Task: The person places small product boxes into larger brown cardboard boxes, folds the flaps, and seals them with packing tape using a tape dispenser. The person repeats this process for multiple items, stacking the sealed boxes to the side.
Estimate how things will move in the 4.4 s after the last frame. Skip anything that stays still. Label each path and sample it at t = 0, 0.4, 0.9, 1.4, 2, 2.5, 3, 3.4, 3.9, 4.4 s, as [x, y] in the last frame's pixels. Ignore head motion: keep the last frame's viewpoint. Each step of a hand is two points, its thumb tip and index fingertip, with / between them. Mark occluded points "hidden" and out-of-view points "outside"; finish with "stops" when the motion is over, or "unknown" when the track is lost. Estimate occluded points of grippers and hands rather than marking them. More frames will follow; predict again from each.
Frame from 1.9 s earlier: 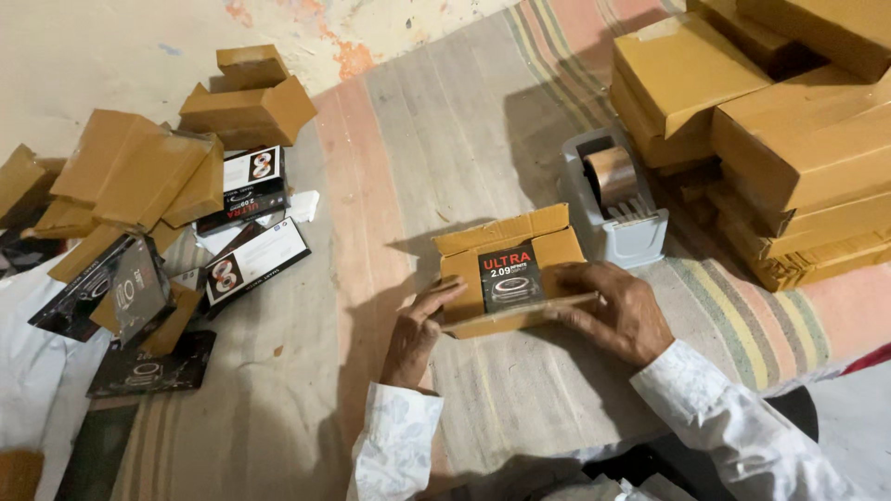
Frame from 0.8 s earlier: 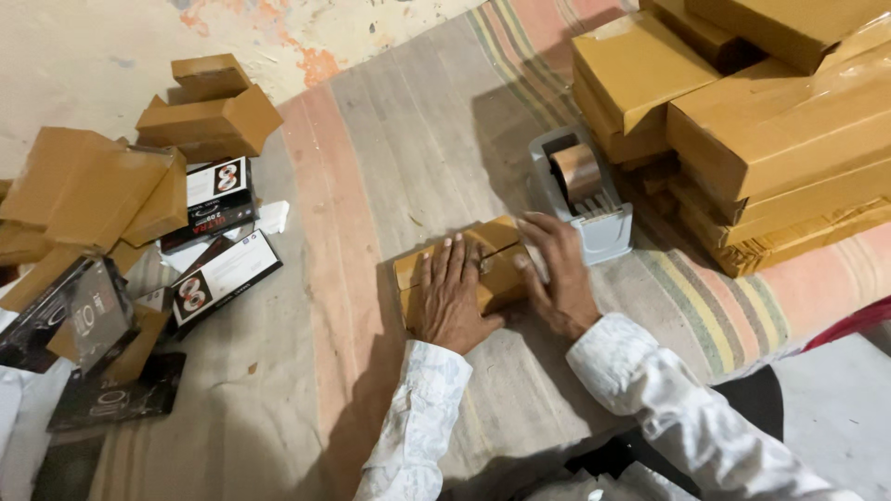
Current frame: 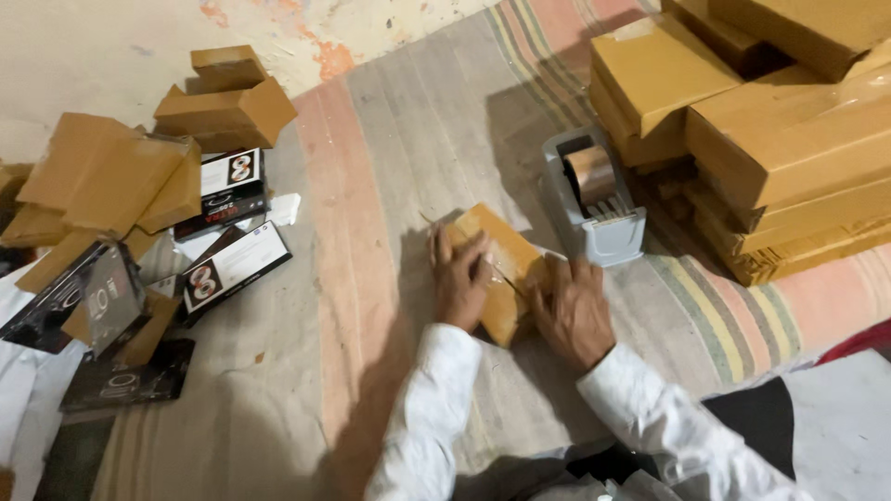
small brown cardboard box: [494, 271] [499, 242] [483, 240] [481, 244] [483, 243] [481, 240] [506, 254] [503, 289] [503, 295] [506, 296]
strip of clear packing tape: hidden hidden hidden [590, 199] [605, 241] [603, 254] [578, 290] [496, 274] [494, 284] [498, 286]
left hand: [489, 259]/[484, 232] [549, 253]/[516, 211] [587, 236]/[515, 199] [592, 241]/[513, 201] [580, 246]/[516, 201] [586, 247]/[515, 200] [536, 226]/[510, 193] [471, 246]/[469, 222] [454, 258]/[454, 236] [470, 262]/[455, 238]
right hand: [533, 283]/[549, 258] [532, 295]/[554, 258] [584, 196]/[617, 170] [599, 192]/[616, 175] [611, 238]/[624, 234] [604, 244]/[602, 252] [607, 319]/[614, 300] [519, 277]/[523, 211] [485, 271]/[504, 231] [502, 290]/[535, 254]

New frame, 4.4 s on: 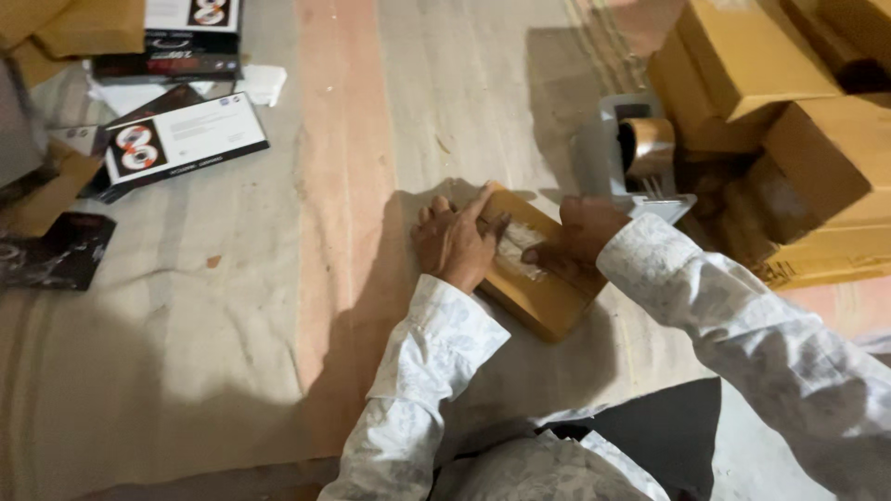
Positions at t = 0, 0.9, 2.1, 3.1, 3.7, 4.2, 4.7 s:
small brown cardboard box: [532, 264] [522, 264] [494, 238] [496, 244] [500, 233] [491, 220] [498, 237]
left hand: [506, 218]/[490, 185] [440, 210]/[448, 216] [484, 209]/[460, 201] [483, 205]/[459, 208] [486, 219]/[462, 186] [486, 195]/[466, 191] [486, 197]/[463, 201]
right hand: [529, 257]/[566, 224] [452, 281]/[455, 204] [494, 224]/[510, 194] [495, 217]/[519, 204] [501, 236]/[522, 194] [493, 207]/[512, 187] [496, 203]/[523, 193]

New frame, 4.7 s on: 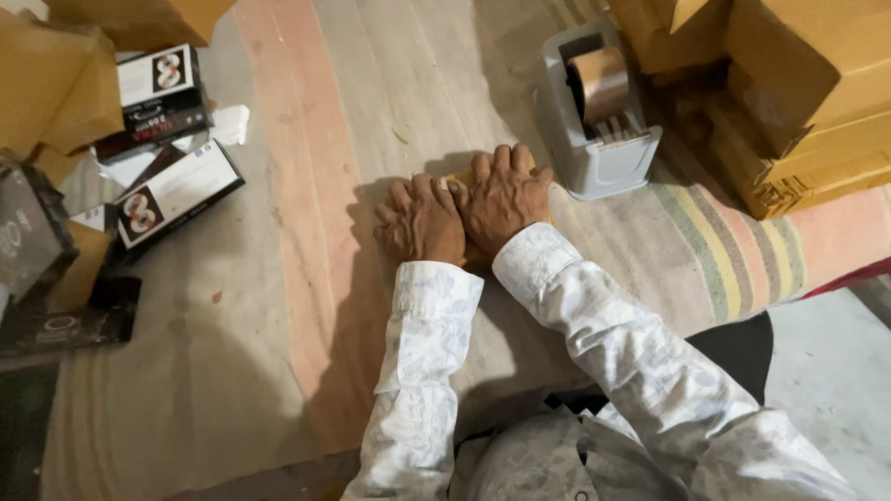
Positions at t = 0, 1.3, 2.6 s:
left hand: [442, 181]/[427, 188] [450, 180]/[432, 193] [451, 190]/[446, 172]
right hand: [453, 184]/[486, 167] [466, 184]/[491, 170] [458, 189]/[469, 175]

